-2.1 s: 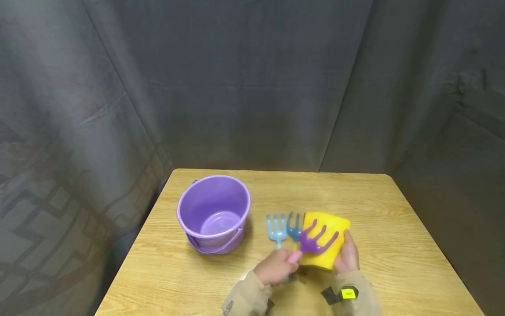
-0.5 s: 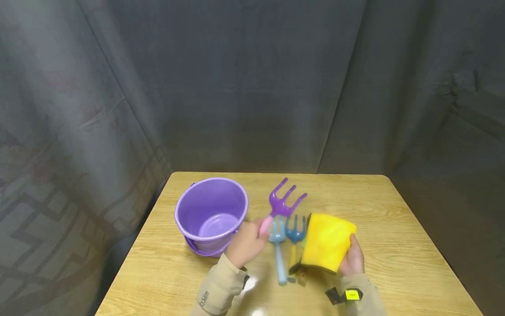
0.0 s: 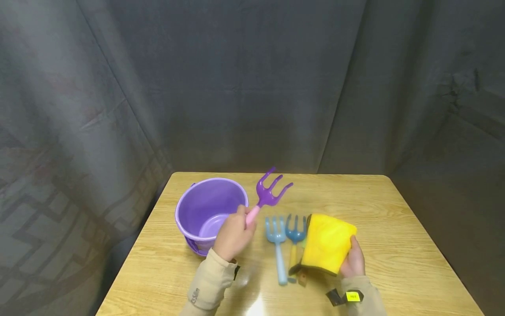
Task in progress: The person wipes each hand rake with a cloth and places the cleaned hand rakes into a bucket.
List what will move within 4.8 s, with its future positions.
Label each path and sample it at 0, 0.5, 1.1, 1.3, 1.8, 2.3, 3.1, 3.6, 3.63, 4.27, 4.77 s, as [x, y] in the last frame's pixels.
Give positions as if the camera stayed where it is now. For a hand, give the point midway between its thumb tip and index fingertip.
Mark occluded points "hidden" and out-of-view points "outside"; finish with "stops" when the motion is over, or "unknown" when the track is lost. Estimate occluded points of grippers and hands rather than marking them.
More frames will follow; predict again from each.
purple hand rake with pink handle: [260, 204] [251, 197] [223, 192] [216, 194] [208, 201] [211, 209] [216, 216] [218, 220] [218, 220] [218, 226] [218, 227]
left hand: [254, 218] [245, 214] [217, 206] [209, 208] [204, 214] [207, 220] [214, 224] stops

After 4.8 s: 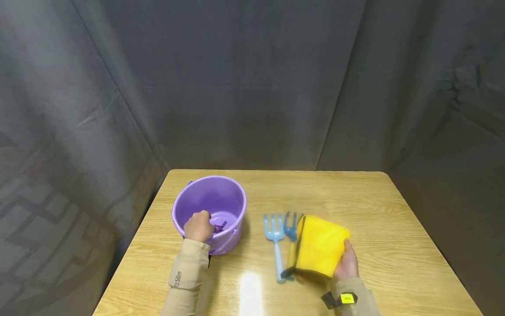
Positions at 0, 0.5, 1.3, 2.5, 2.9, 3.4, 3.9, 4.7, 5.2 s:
purple hand rake with pink handle: [215, 228] [204, 224] stops
light blue hand rake: [276, 244] [276, 244] [276, 244] [276, 243] [275, 243] [272, 240] [277, 240] [285, 237] [291, 243]
yellow cloth with dark trim: [320, 246] [320, 246] hidden [320, 254] [319, 257] [319, 259] [323, 244] [331, 218] [316, 216]
left hand: [215, 225] [226, 209] [270, 245] [284, 255] [281, 255] [278, 250] [286, 248] [294, 247] [299, 256]

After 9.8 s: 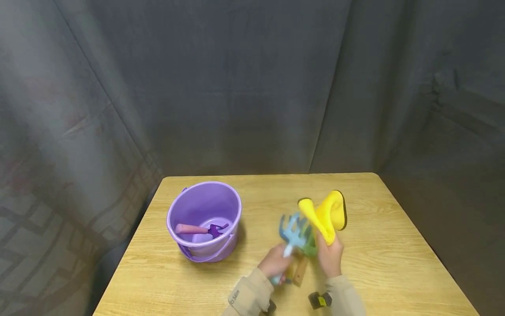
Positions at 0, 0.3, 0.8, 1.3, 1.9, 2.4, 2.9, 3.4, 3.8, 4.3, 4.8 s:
yellow cloth with dark trim: [326, 215] [306, 221] [293, 225] [297, 225] [306, 226] [309, 228] [310, 227] [312, 227] [324, 230] [333, 229] [334, 228]
left hand: [298, 258] [298, 256] [297, 258] [300, 255] [300, 267] [301, 269] [299, 268] [294, 267] [291, 263] [292, 259] [294, 257]
right hand: [323, 232] [301, 237] [289, 242] [293, 238] [303, 234] [305, 236] [306, 235] [323, 225] [341, 223] [353, 222] [349, 224]

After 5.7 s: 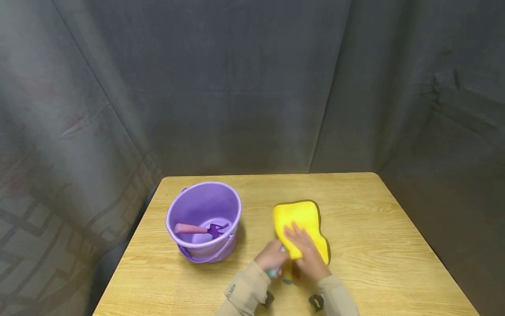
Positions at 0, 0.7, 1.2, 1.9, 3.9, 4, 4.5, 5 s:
light blue hand rake: [283, 249] [284, 249] [286, 249] [289, 249] [291, 231] [291, 231] [290, 235] [291, 242]
yellow cloth with dark trim: [301, 226] [301, 224] [308, 223] [304, 223] [304, 240] [301, 240] stops
right hand: [296, 246] [297, 243] [304, 238] [320, 229] [318, 224] [315, 225] [315, 222] [321, 223]

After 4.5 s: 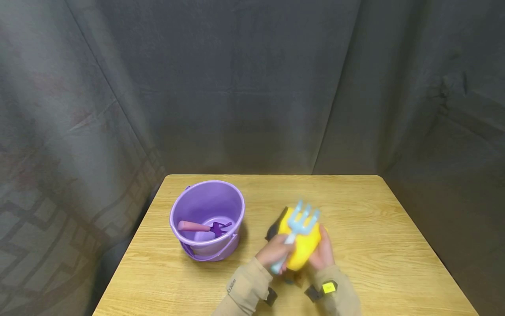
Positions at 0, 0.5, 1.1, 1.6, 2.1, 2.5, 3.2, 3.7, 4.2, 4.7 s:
light blue hand rake: [293, 235] [294, 242] [293, 247] [292, 250] [290, 245] [292, 241] [299, 244] [300, 245] [302, 250] [302, 252]
yellow cloth with dark trim: [303, 241] [303, 245] [316, 231] [324, 230] [326, 230] [323, 235] [300, 237] [305, 235] [311, 231] [319, 229]
left hand: [300, 252] [301, 257] [301, 262] [300, 266] [297, 259] [299, 256] [306, 259] [307, 261] [309, 267] [310, 270]
right hand: [318, 223] [324, 224] [334, 224] [344, 224] [350, 224] [343, 228] [326, 229] [331, 225] [340, 225] [345, 223]

